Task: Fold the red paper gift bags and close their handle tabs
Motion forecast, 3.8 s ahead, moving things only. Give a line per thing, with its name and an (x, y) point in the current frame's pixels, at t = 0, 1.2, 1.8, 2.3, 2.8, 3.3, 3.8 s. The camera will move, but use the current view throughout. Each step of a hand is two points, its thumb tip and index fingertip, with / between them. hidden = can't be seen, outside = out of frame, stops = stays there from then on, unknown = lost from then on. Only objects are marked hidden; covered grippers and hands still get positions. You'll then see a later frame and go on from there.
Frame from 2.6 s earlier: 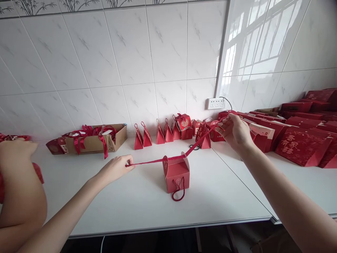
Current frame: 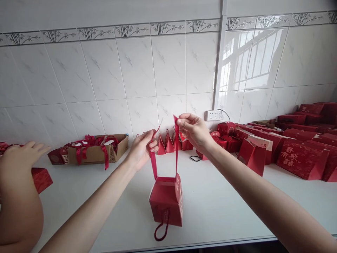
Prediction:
red paper gift box with cord handles: (167, 202) (170, 208) (160, 201) (165, 215) (159, 202) (162, 199) (161, 195)
red satin ribbon: (165, 162) (165, 149) (157, 150) (160, 151) (156, 151) (157, 157) (162, 174)
left hand: (156, 130)/(154, 135) (168, 137)/(167, 148) (163, 138)/(161, 150) (166, 146)/(166, 154) (161, 140)/(162, 142) (143, 153)/(146, 154) (130, 166)/(129, 167)
right hand: (178, 119)/(182, 118) (168, 134)/(171, 137) (165, 144)/(164, 148) (154, 156)/(159, 157) (159, 143)/(157, 147) (175, 148)/(180, 143) (198, 167)/(202, 164)

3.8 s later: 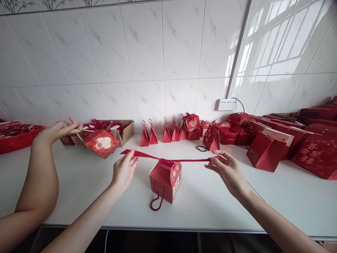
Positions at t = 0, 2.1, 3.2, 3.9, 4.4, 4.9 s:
red paper gift box with cord handles: (165, 181) (175, 186) (182, 207) (185, 208) stops
red satin ribbon: (168, 160) (176, 177) (182, 202) (185, 205) (185, 209) (184, 208)
left hand: (135, 150)/(134, 152) (160, 154)/(156, 162) (165, 203)/(164, 204) (169, 214)/(168, 213) (166, 201)/(153, 211) (163, 200)/(153, 209)
right hand: (208, 156)/(211, 153) (242, 217)/(240, 217) (199, 188)/(205, 207) (203, 192)/(209, 215) (201, 198)/(213, 218) (205, 199)/(215, 220)

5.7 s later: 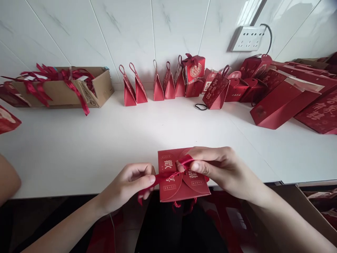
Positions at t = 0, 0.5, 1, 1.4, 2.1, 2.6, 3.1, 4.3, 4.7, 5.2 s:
red paper gift box with cord handles: (182, 177) (181, 186) (182, 192) (183, 188) (183, 189) (182, 187) (182, 186) (183, 185) stops
red satin ribbon: (176, 171) (167, 172) (174, 170) (175, 164) (176, 165) (174, 162) (179, 167) (180, 169) stops
left hand: (158, 175)/(141, 186) (152, 177)/(150, 183) (172, 161)/(177, 167) (180, 146)/(175, 149) (176, 173)/(178, 170) (180, 164)/(181, 163) (177, 159)/(186, 163) (170, 164)/(163, 176) (168, 167)/(153, 187) (161, 172)/(159, 181)
right hand: (186, 165)/(181, 173) (182, 164)/(178, 171) (177, 163)/(169, 163) (177, 165)/(176, 168) (182, 163)/(189, 163) (182, 161)/(185, 164) (192, 172)/(185, 173) (196, 169)/(190, 173) (203, 170)/(193, 176) (212, 173)/(200, 176)

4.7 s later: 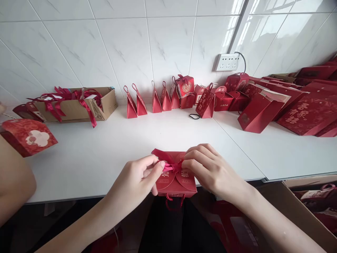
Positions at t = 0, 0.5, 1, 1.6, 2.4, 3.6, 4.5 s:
red satin ribbon: (173, 167) (173, 167) (176, 167) (177, 166) (177, 166) (181, 166) (181, 166)
left hand: (164, 162)/(152, 180) (159, 168)/(157, 177) (163, 167)/(156, 181) (165, 167)/(157, 179) (161, 163)/(153, 178) (170, 165)/(176, 164) (174, 164)/(176, 169)
right hand: (190, 163)/(184, 170) (198, 166)/(190, 171) (189, 165)/(201, 182) (185, 167)/(200, 176) (193, 163)/(195, 170) (168, 154)/(167, 159) (175, 138)/(175, 143)

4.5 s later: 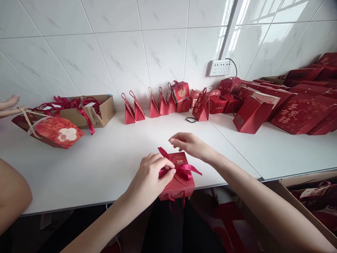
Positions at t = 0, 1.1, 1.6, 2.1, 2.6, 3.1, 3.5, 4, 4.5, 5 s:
red paper gift box with cord handles: (177, 177) (177, 177) (176, 177) (175, 177) (174, 178) (176, 178) (176, 176) (176, 176) (161, 181) (162, 182)
red satin ribbon: (178, 169) (176, 165) (175, 166) (174, 168) (173, 170) (175, 171) (175, 170) (175, 169) (175, 169) (159, 173)
left hand: (170, 168)/(173, 172) (171, 167)/(178, 161) (170, 167)/(174, 155) (158, 168)/(150, 185) (159, 169)/(149, 185) (158, 170)/(149, 185) (158, 168)/(148, 183) (173, 194)/(169, 180) (134, 163)/(135, 152) (139, 176)/(149, 175)
right hand: (171, 142)/(172, 147) (174, 141)/(179, 143) (187, 171)/(184, 173) (196, 161)/(195, 172) (181, 172)/(201, 184) (187, 167)/(201, 176) (188, 165)/(203, 174) (200, 155)/(184, 153) (195, 190)/(200, 207) (184, 176)/(184, 167)

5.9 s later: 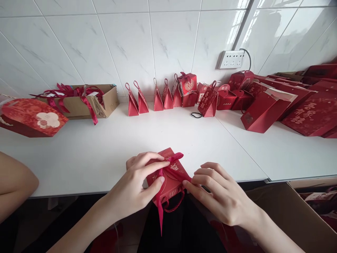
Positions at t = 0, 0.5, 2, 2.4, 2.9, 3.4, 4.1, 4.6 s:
red satin ribbon: (165, 167) (166, 168) (164, 168) (166, 167) (168, 166) (167, 168) (160, 172) (161, 172)
left hand: (160, 174)/(171, 165) (155, 170)/(171, 164) (161, 171)/(171, 159) (163, 164)/(161, 168) (163, 163)/(162, 169) (163, 163)/(161, 170) (151, 161)/(149, 164) (152, 162)/(147, 171)
right hand: (195, 187)/(185, 186) (181, 221)/(168, 222) (188, 158)/(196, 193) (184, 176)/(196, 194) (192, 178)/(204, 194) (198, 180)/(211, 196) (166, 167)/(160, 167) (164, 167)/(162, 169)

